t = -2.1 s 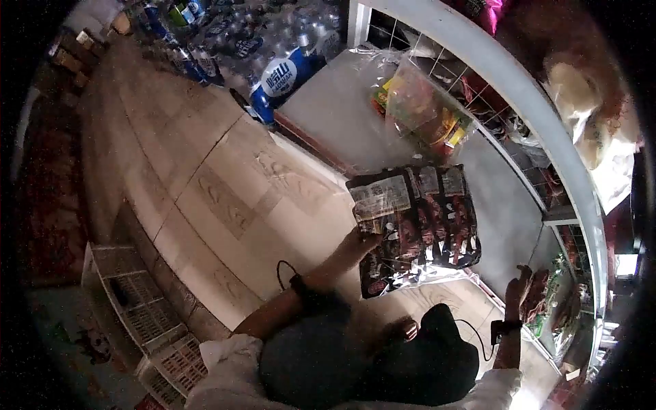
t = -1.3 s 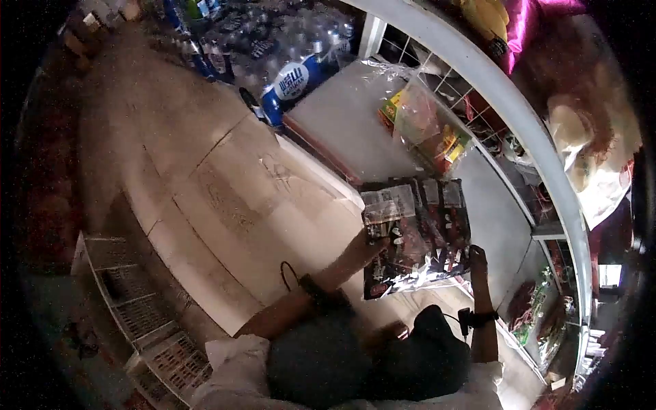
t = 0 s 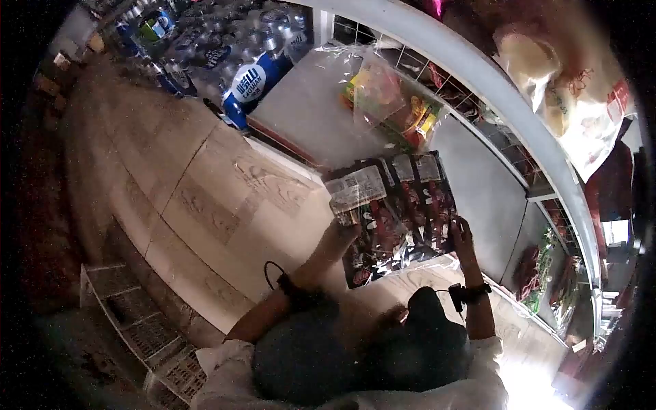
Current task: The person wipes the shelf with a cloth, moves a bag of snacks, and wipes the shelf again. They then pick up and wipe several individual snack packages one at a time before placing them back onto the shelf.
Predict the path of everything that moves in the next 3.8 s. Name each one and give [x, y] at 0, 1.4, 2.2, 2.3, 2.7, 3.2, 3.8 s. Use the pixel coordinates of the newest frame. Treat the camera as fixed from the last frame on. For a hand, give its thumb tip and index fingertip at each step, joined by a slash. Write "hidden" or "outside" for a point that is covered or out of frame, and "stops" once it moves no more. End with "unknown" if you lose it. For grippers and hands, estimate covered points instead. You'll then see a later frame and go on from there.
bag of dark brown snack packs: [393, 217] [397, 215] [401, 202] [399, 198] [421, 144] [496, 166] [475, 209]
left hand: [361, 228]/[361, 222] [362, 231]/[346, 221] [366, 222]/[353, 200] [365, 214]/[353, 193] [388, 175]/[385, 158] [374, 207]/[373, 200] [373, 212]/[374, 214]
right hand: [453, 224]/[453, 217] [407, 247]/[403, 230] [432, 232]/[428, 213] [430, 230]/[433, 211] [452, 202]/[458, 186] [501, 205]/[508, 192] [497, 238]/[492, 228]

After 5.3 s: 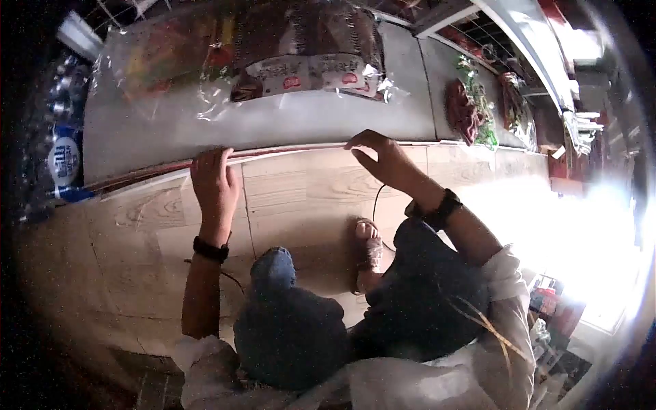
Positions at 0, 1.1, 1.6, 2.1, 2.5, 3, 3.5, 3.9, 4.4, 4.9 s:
pink cloth: [461, 111] [291, 109] [321, 116] [289, 113] [337, 111] [431, 123] [407, 108] stops
left hand: [226, 167]/[228, 149] [220, 126]/[217, 130] [219, 125]/[218, 135] [213, 116]/[209, 121] [242, 70]/[222, 53] [241, 77]/[222, 61] [231, 92]/[223, 92] [235, 102]/[232, 106] [233, 96]/[221, 116] [208, 92]/[204, 114]
right hand: [357, 150]/[353, 143] [250, 140]/[242, 129] [300, 140]/[295, 124] [253, 144]/[249, 139] [317, 139]/[312, 136] [411, 118]/[411, 117] [432, 149]/[432, 138] [437, 278]/[437, 281] [522, 260]/[520, 259] [492, 153]/[495, 149]

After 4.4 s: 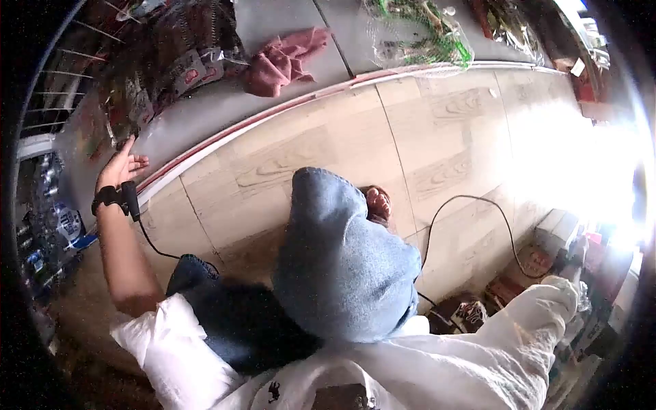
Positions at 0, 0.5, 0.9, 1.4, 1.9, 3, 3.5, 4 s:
pink cloth: [285, 59] [285, 59] [281, 65] [276, 66] [295, 73] [284, 69] [294, 56] [285, 43]
left hand: [132, 138]/[141, 150] [124, 139]/[131, 155] [103, 174]/[108, 169] [129, 169]/[119, 169] [153, 146]/[149, 141] [150, 148]/[151, 148] [147, 148]/[150, 151] [188, 78]/[176, 88]
right hand: [553, 211]/[550, 210] [453, 70]/[456, 63] [286, 65]/[277, 61] [244, 57]/[238, 60] [277, 70]/[270, 57] [274, 97]/[261, 71] [301, 60]/[281, 50] [275, 62]/[267, 47]

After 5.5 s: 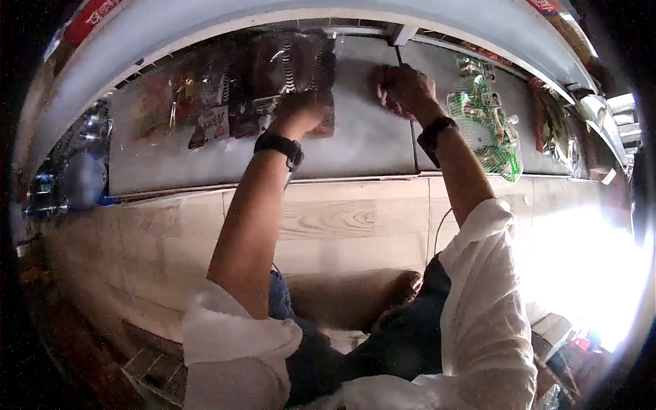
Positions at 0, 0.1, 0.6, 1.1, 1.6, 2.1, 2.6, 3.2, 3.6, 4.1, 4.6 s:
pink cloth: [395, 90] [384, 105] [398, 93] [441, 97] [429, 98] [415, 98] [371, 89] [411, 111] [384, 80] [354, 84] [335, 61]
left hand: [319, 106]/[313, 96] [318, 106]/[317, 99] [322, 130]/[320, 103] [327, 132]/[322, 106] [331, 131]/[328, 98] [326, 124]/[322, 106] [331, 121]/[323, 102] [332, 120]/[324, 97] [384, 101]/[378, 105] [357, 75]/[351, 75] [331, 74]/[328, 73]
right hand: [387, 87]/[384, 86] [368, 107]/[369, 104] [380, 89]/[381, 83] [422, 89]/[437, 73] [405, 81]/[414, 69] [398, 94]/[399, 81] [338, 92]/[345, 69] [400, 86]/[405, 80] [385, 64]/[391, 53] [368, 60]/[374, 51] [326, 93]/[320, 80]

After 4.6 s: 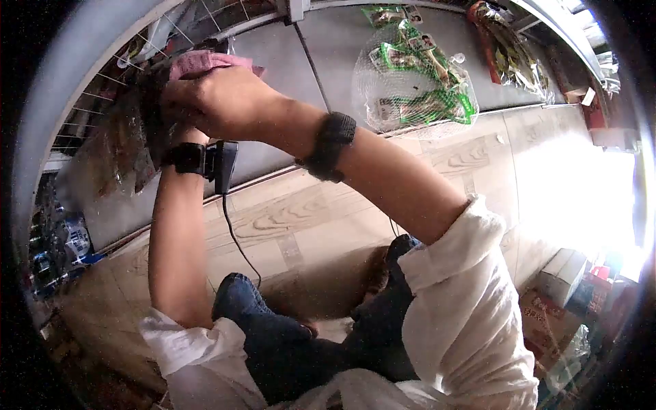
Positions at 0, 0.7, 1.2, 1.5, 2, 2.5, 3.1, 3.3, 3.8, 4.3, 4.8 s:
pink cloth: [200, 74] [200, 93] [193, 90] [195, 95] [192, 97] [183, 117] [180, 129] [198, 108] [184, 114] [188, 119] [157, 133]
small green snack packet: hidden hidden hidden [433, 63] [425, 13] [206, 100] [186, 90] [197, 84] [177, 89] [179, 112] [180, 143]
left hand: [210, 84]/[212, 82] [201, 88]/[204, 83] [195, 92]/[197, 84] [193, 95]/[196, 85] [197, 87]/[201, 73] [190, 92]/[196, 74] [181, 86]/[188, 80] [186, 75]/[189, 69] [161, 93]/[179, 75] [181, 90]/[190, 80] [131, 115]/[149, 102]
right hand: [184, 115]/[177, 104] [250, 60]/[231, 65] [432, 55]/[437, 48] [425, 72]/[444, 72] [410, 33]/[425, 23] [255, 77]/[226, 64] [221, 87]/[209, 75] [220, 84]/[208, 71] [196, 81]/[202, 86] [196, 128]/[201, 126] [201, 144]/[208, 144]

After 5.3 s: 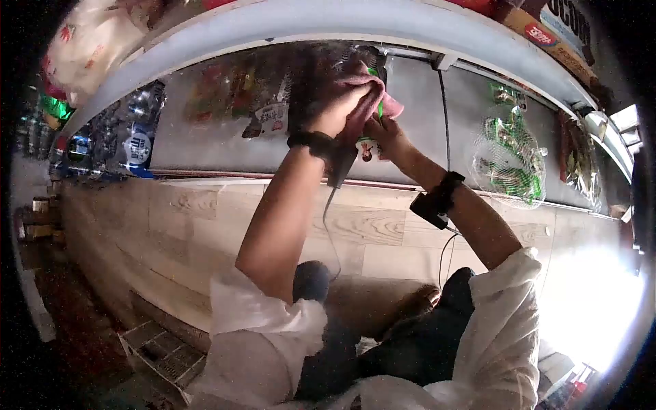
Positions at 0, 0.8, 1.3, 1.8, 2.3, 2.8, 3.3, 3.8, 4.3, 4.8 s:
pink cloth: [364, 102] [343, 107] [376, 114] [363, 99] [380, 119] [377, 124] [423, 149] [447, 205] [487, 183] [483, 176]
small green snack packet: [372, 121] [415, 119] [419, 120] [400, 109] [451, 103] [496, 118] stops
left hand: [372, 91]/[374, 94] [337, 75]/[334, 74] [383, 81]/[385, 78] [376, 77]/[370, 67] [395, 95]/[388, 89] [376, 74]/[384, 81] [421, 156]/[424, 158] [443, 212]/[447, 210] [502, 180]/[501, 184] [489, 168]/[493, 170]
right hand: [361, 126]/[355, 118] [391, 131]/[389, 126] [384, 127]/[401, 98] [384, 104]/[376, 117] [426, 106]/[429, 116] [506, 121]/[507, 124] [516, 159]/[521, 153] [491, 187]/[487, 173] [503, 196]/[513, 166] [523, 190]/[530, 178]

